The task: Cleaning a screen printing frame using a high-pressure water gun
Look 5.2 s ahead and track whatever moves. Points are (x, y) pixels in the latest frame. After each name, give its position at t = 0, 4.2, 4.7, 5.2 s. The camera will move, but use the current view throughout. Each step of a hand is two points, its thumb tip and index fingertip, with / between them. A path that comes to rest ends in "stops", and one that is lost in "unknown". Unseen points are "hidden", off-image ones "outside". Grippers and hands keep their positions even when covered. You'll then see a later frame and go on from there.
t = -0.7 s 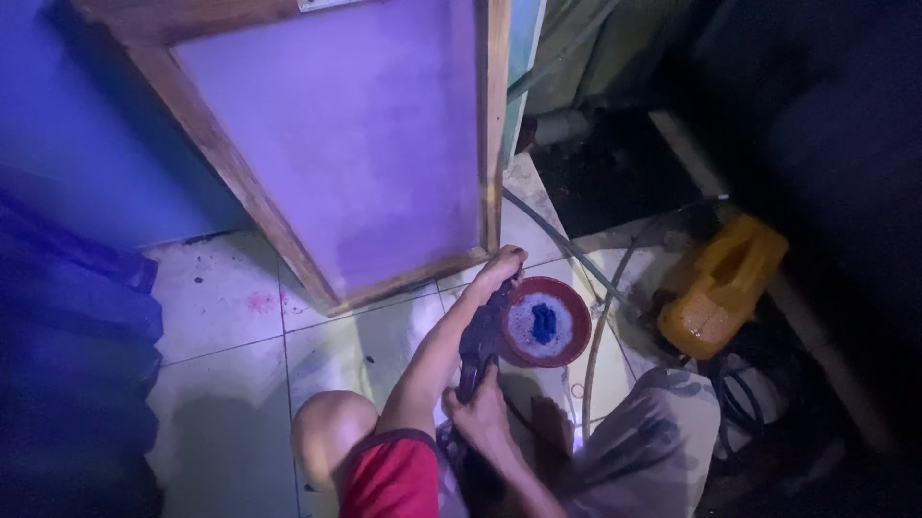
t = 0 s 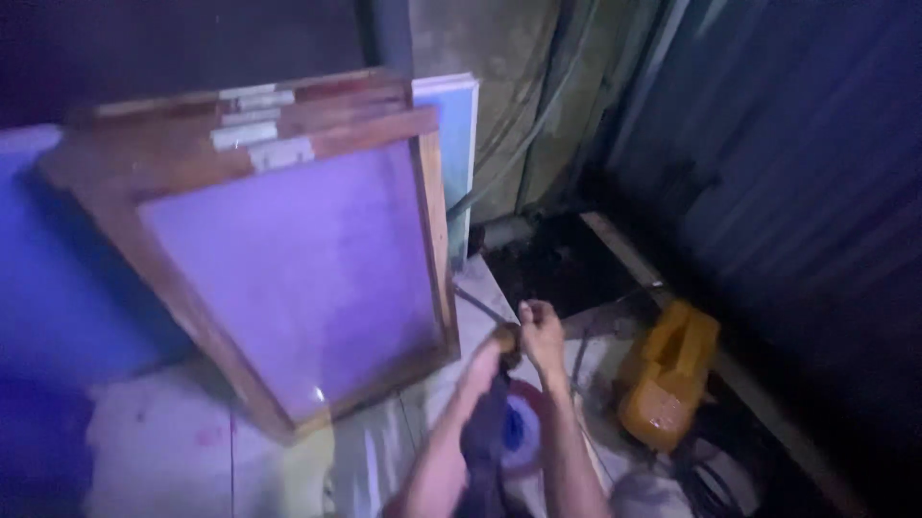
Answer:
black pressure washer gun: (486, 432) (481, 449) (476, 471) (470, 476)
left hand: (499, 354)/(503, 355) (481, 353)/(492, 366) (491, 346)/(490, 338) (495, 357)/(499, 367)
right hand: (521, 319)/(519, 318) (503, 423)/(496, 422) outside/(469, 468) outside/(469, 474)

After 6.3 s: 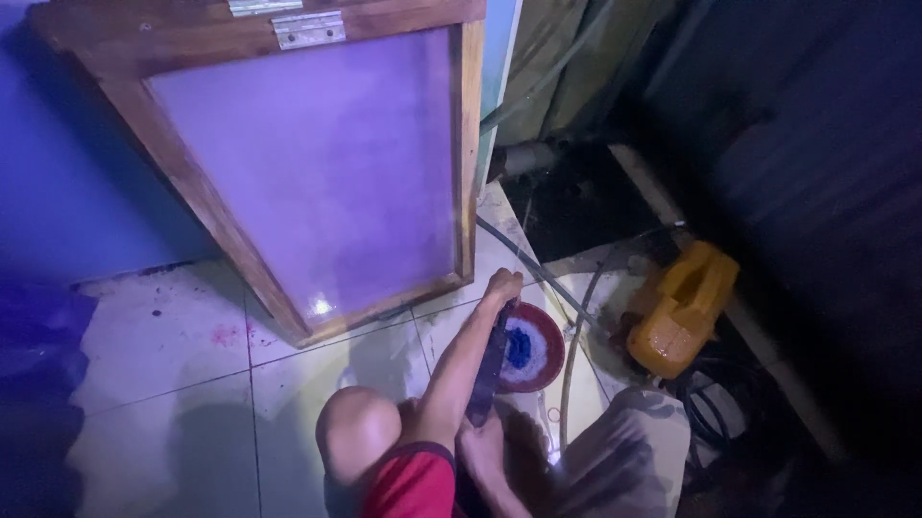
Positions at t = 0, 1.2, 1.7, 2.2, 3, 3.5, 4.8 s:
left hand: (517, 278)/(519, 298) (515, 281)/(516, 292) (509, 279)/(516, 288) (515, 296)/(513, 311) (512, 289)/(512, 305) (505, 287)/(508, 303) (506, 297)/(507, 303)

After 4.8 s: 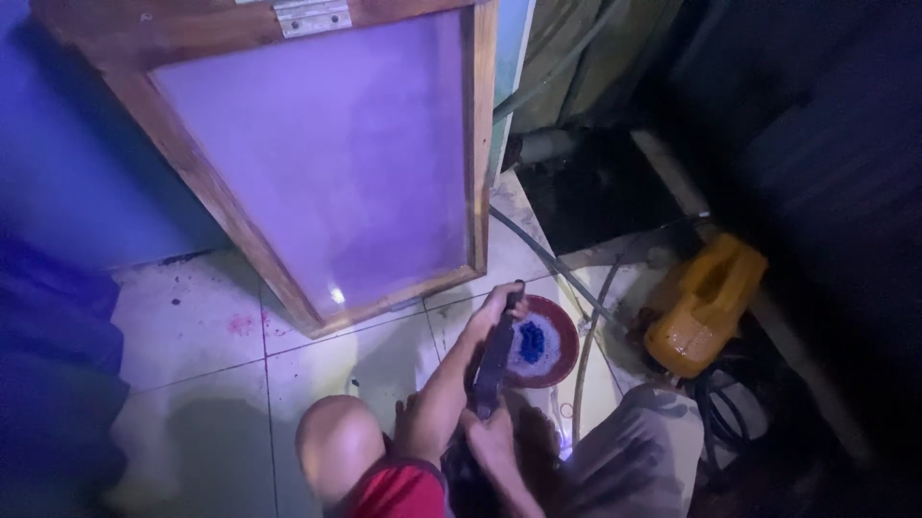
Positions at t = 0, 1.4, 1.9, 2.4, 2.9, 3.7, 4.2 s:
black pressure washer gun: (490, 373) (487, 377) (484, 373) (490, 373) (494, 365) (490, 364) (480, 344)
left hand: (520, 287)/(520, 294) (539, 275)/(526, 274) (540, 265)/(541, 264) (531, 282)/(533, 292) (524, 272)/(532, 289) (515, 271)/(518, 273) (459, 240)/(463, 239)
right hand: (464, 412)/(477, 398) (452, 421)/(472, 395) (456, 421)/(468, 396) (463, 411)/(474, 398) (470, 410)/(472, 392) (475, 417)/(475, 399) (469, 395)/(476, 383)

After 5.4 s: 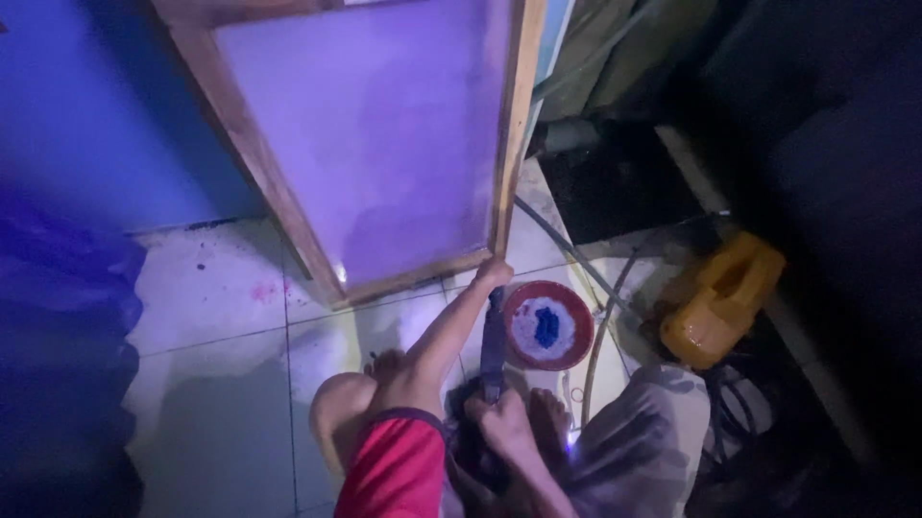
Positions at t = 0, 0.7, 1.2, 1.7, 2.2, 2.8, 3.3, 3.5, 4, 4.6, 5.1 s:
black pressure washer gun: (493, 353) (505, 358) (510, 353) (513, 354) (475, 304) (464, 242) (470, 241) (471, 244) (480, 250) (489, 237) (504, 215)
left hand: (506, 270)/(501, 270) (538, 289)/(534, 289) (544, 296)/(539, 296) (553, 287)/(559, 284) (461, 215)/(460, 221) (422, 147)/(421, 150) (433, 136)/(437, 144) (437, 139)/(440, 149) (432, 143)/(438, 152) (411, 114)/(431, 116) (411, 85)/(435, 80)
right hand: (477, 408)/(474, 408) (483, 401)/(487, 386) (488, 392)/(488, 381) (497, 385)/(503, 371) (478, 364)/(477, 362) (456, 297)/(469, 295) (465, 300)/(474, 303) (460, 302)/(473, 311) (475, 310)/(483, 315) (488, 305)/(497, 305) (499, 273)/(514, 277)

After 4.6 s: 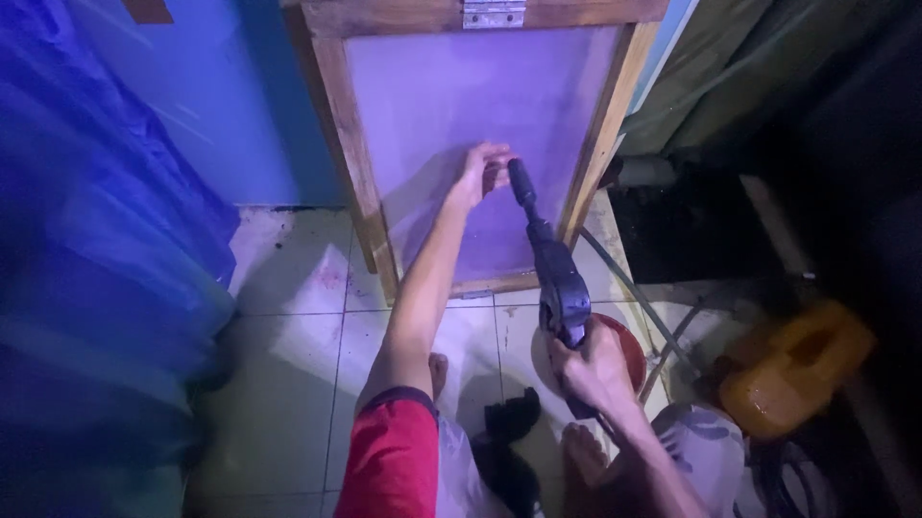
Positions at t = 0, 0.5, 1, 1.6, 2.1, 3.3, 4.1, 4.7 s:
black pressure washer gun: (559, 279) (579, 260) (582, 253) (566, 320) (599, 285) (605, 310) (591, 325) (582, 326)
left hand: (489, 143)/(508, 147) (495, 116)/(519, 114) (514, 126)/(527, 135) (527, 257)/(528, 260) (551, 170)/(554, 174) (536, 184)/(555, 204) (554, 222)/(541, 242) (543, 224)/(535, 238)
right hand: (548, 348)/(556, 350) (566, 319)/(579, 324) (573, 318)/(575, 318) (567, 360)/(575, 367) (597, 339)/(598, 348) (609, 373)/(610, 385) (588, 375)/(596, 381) (583, 379)/(595, 390)

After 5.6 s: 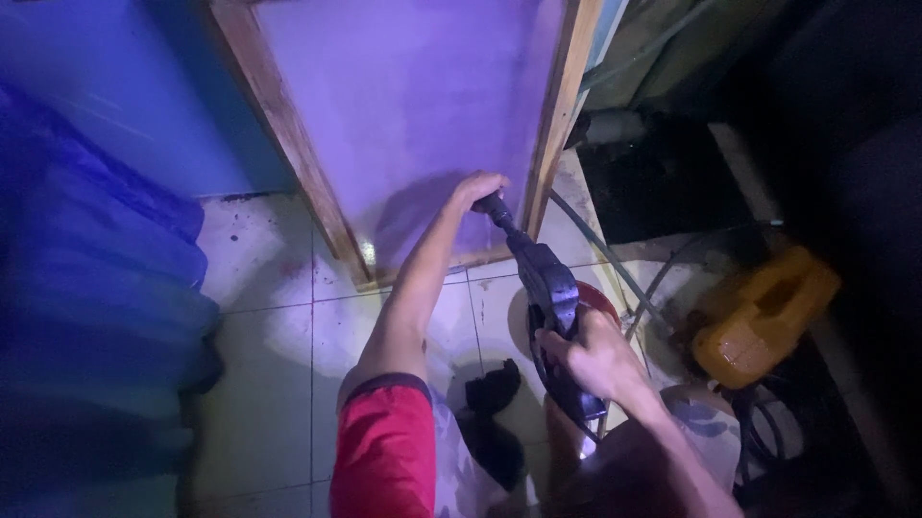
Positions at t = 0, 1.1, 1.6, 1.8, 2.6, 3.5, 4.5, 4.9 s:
black pressure washer gun: (549, 288) (521, 275) (514, 273) (511, 276) (513, 272) (557, 301) (550, 326) (553, 327)
left hand: (510, 188)/(503, 199) (488, 151)/(491, 169) (481, 164)/(486, 175) (479, 173)/(483, 182) (480, 156)/(482, 161) (549, 202)/(552, 215) (531, 243)/(536, 247) (534, 249)/(542, 262)
right hand: (541, 342)/(552, 356) (514, 338)/(532, 354) (504, 337)/(522, 352) (498, 337)/(521, 350) (501, 333)/(523, 347) (538, 358)/(559, 354) (550, 381)/(566, 396) (559, 384)/(563, 387)

